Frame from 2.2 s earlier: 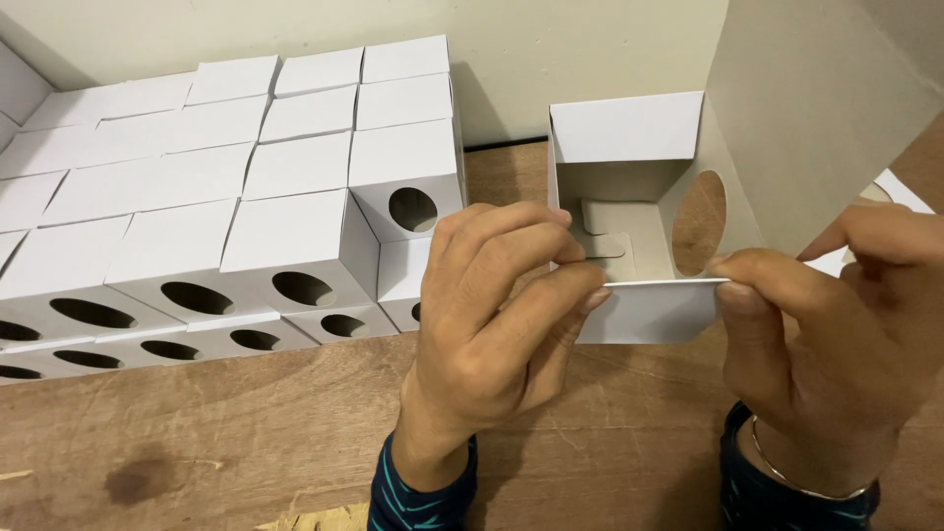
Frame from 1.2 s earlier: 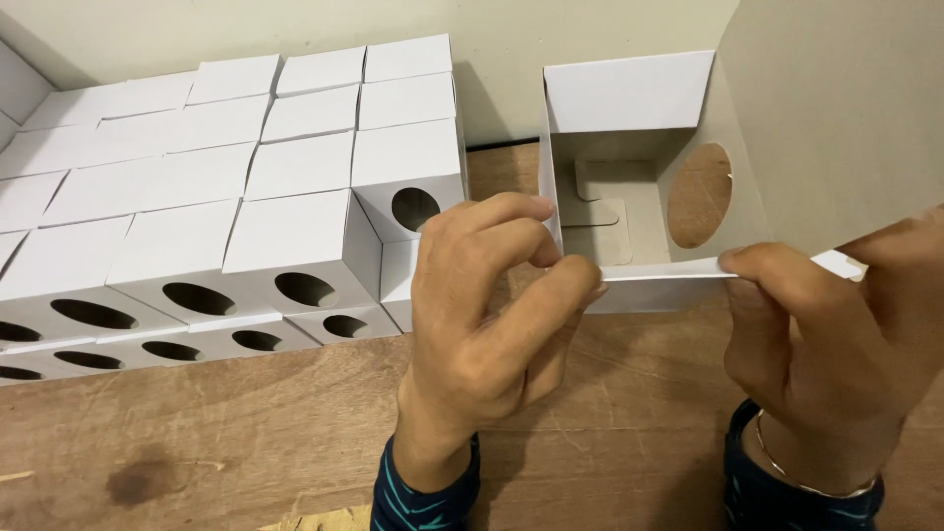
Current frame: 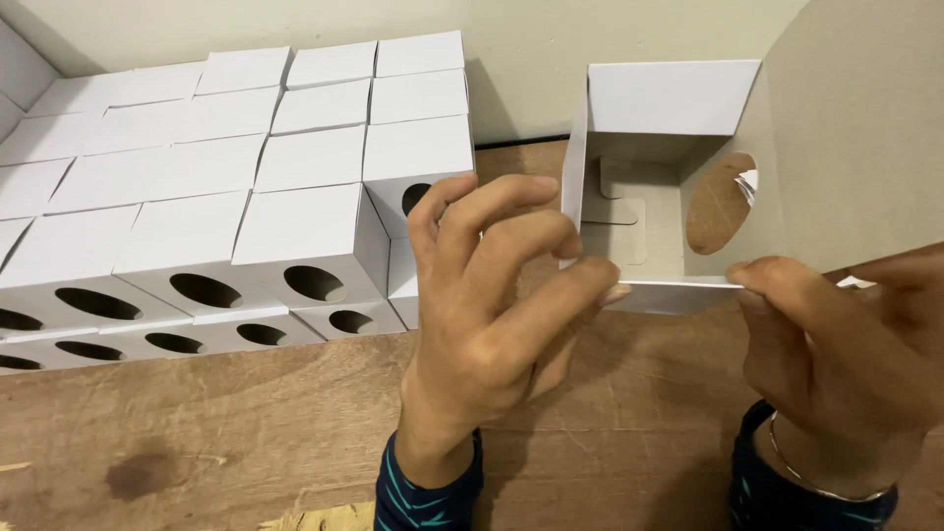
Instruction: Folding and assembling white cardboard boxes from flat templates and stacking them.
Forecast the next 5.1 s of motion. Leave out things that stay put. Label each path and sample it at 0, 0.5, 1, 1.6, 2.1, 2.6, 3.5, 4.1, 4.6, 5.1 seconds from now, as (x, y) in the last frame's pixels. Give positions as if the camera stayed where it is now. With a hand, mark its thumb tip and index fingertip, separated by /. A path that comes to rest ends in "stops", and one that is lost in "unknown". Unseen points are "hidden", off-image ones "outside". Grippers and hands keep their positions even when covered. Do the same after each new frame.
white cardboard box with oval window: (671, 192) (667, 184) (693, 192) (664, 191) (652, 204) (685, 197) (706, 219) (685, 212) (690, 248) (674, 256)
left hand: (612, 267)/(608, 281) (605, 271)/(614, 287) (627, 275)/(651, 291) (601, 261)/(620, 282) (597, 259)/(642, 285) (539, 244)/(608, 265) (732, 349)/(620, 162) (700, 319)/(622, 162) (660, 373)/(615, 208) (666, 356)/(679, 233)
right hand: (747, 281)/(744, 275) (769, 265)/(764, 261) (713, 255)/(699, 279) (774, 262)/(762, 270) (738, 282)/(735, 289) (779, 273)/(776, 271) (815, 253)/(783, 251) (743, 306)/(799, 285) (659, 387)/(729, 263) (658, 383)/(714, 269)

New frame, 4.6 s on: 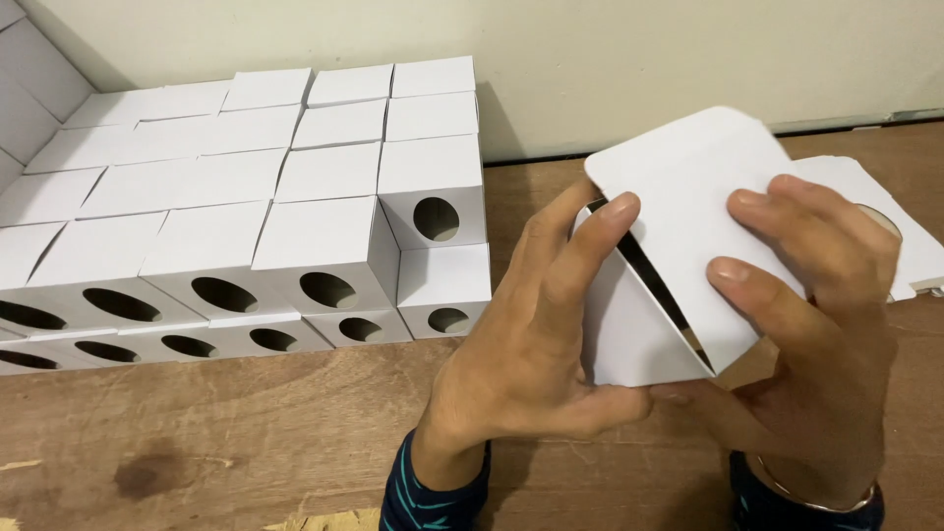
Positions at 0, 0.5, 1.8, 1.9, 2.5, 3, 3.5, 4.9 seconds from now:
white cardboard box with oval window: (686, 258) (672, 266) (663, 326) (659, 327) (642, 334) (661, 336) (636, 351) (625, 343)
left hand: (660, 376)/(617, 219) (665, 360)/(675, 244) (590, 318)/(600, 168) (592, 328)/(609, 179) (573, 325)/(620, 204) (588, 261)/(601, 227) (571, 254)/(601, 250) (616, 257)/(610, 230)
right hand: (659, 388)/(722, 273) (657, 385)/(709, 278) (753, 412)/(720, 279) (745, 411)/(716, 278) (733, 427)/(704, 296) (743, 377)/(690, 261) (695, 336)/(685, 256) (706, 258)/(713, 256)

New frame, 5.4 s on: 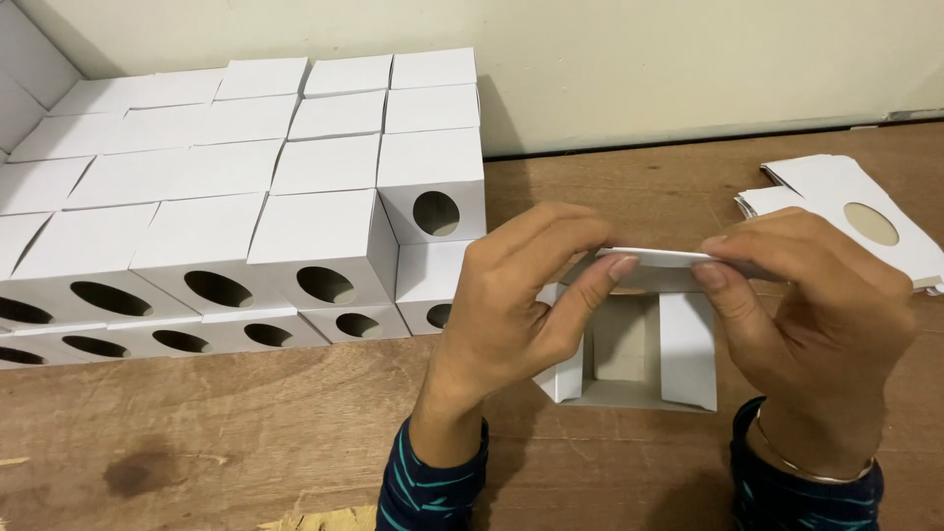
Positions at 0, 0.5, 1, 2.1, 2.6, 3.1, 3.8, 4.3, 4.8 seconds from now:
white cardboard box with oval window: (631, 332) (636, 317) (644, 307) (645, 341) (650, 342) (621, 327) (643, 329) (636, 341) (653, 338)
left hand: (627, 257)/(624, 244) (615, 238)/(613, 240) (631, 247)/(654, 242) (652, 263)/(651, 263) (656, 258)/(667, 260) (674, 269)/(678, 257) (680, 275)/(680, 255) (673, 273)/(673, 259) (675, 269)/(676, 263)
right hand: (703, 250)/(717, 248) (695, 244)/(707, 242) (669, 243)/(673, 255) (693, 259)/(698, 276) (687, 252)/(691, 261) (702, 261)/(709, 260) (706, 276)/(703, 267) (697, 269)/(701, 268) (698, 264)/(697, 281)

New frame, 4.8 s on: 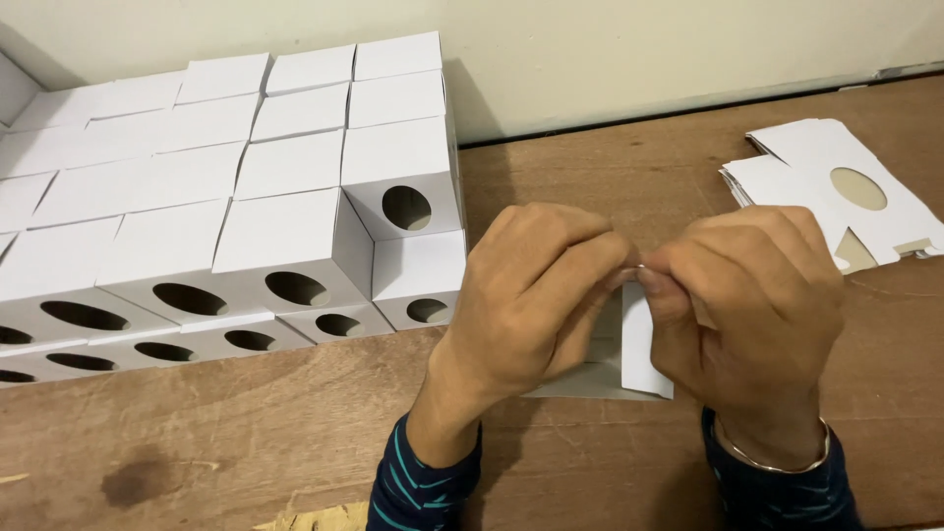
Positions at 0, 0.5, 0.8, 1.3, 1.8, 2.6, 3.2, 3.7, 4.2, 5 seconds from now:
white cardboard box with oval window: (605, 332) (614, 321) (596, 325) (597, 342) (603, 331) (575, 329) (582, 325) (570, 324) (570, 349) (581, 319)
left hand: (617, 263)/(622, 254) (614, 250)/(612, 245) (607, 249)/(605, 245) (590, 253)/(615, 260) (589, 246)/(614, 259) (564, 236)/(597, 256) (568, 228)/(602, 253) (568, 230)/(597, 255) (601, 252)/(624, 266) (603, 244)/(628, 271)
right hand: (650, 253)/(654, 269) (647, 243)/(652, 262) (645, 243)/(650, 257) (650, 256)/(655, 262) (639, 254)/(652, 265) (628, 248)/(646, 253) (648, 242)/(655, 256) (655, 252)/(656, 241) (656, 261)/(658, 265) (656, 265)/(655, 263)

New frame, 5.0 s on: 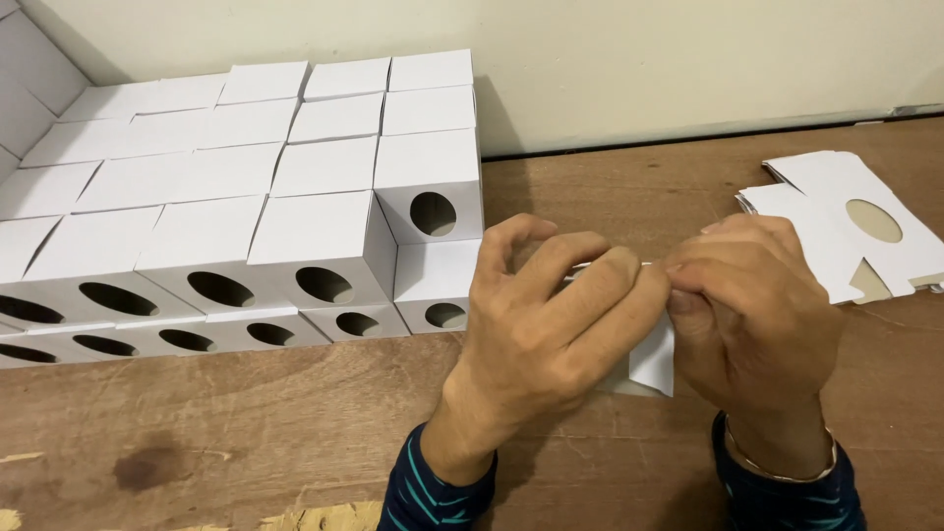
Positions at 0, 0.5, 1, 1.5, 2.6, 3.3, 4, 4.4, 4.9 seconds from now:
white cardboard box with oval window: (602, 327) (622, 343) (604, 319) (603, 312) (610, 309) (612, 309) (613, 327) (609, 315) (607, 310)
left hand: (629, 256)/(650, 283) (617, 250)/(639, 281) (597, 243)/(622, 257) (580, 231)/(613, 244) (571, 237)/(598, 249) (575, 227)/(574, 236) (605, 247)/(615, 257) (570, 230)/(559, 239) (566, 225)/(551, 230)
right hand: (674, 281)/(673, 280) (668, 280)/(671, 282) (652, 247)/(653, 260) (647, 235)/(654, 249) (649, 232)/(652, 253) (661, 227)/(664, 250) (655, 252)/(662, 258) (697, 225)/(701, 243) (708, 217)/(712, 238)

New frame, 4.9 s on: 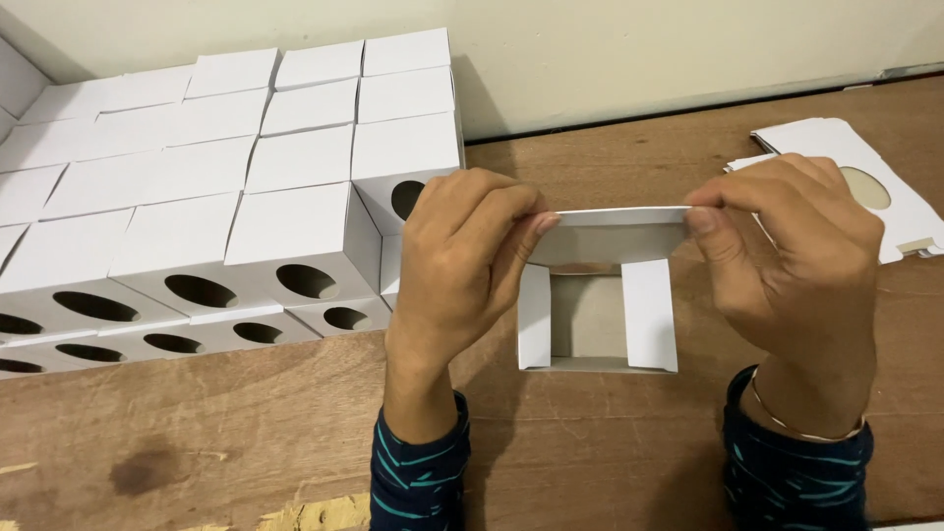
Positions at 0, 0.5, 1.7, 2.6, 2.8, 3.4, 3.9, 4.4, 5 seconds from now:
white cardboard box with oval window: (597, 295) (597, 275) (579, 243) (580, 235) (581, 235) (580, 235) (580, 235) (587, 250) (591, 256)
left hand: (551, 209)/(536, 214) (554, 187)/(553, 188) (535, 221)/(553, 217) (541, 248)/(554, 234) (545, 249)/(556, 235) (546, 251)/(553, 241) (552, 281)/(551, 249) (602, 331)/(598, 290) (588, 314)/(529, 251)
right hand: (700, 193)/(704, 214) (690, 187)/(686, 197) (624, 208)/(626, 212) (624, 229)/(628, 224) (621, 233)/(623, 225) (623, 239)/(620, 231) (595, 272)/(615, 227) (580, 304)/(662, 218) (613, 295)/(659, 229)

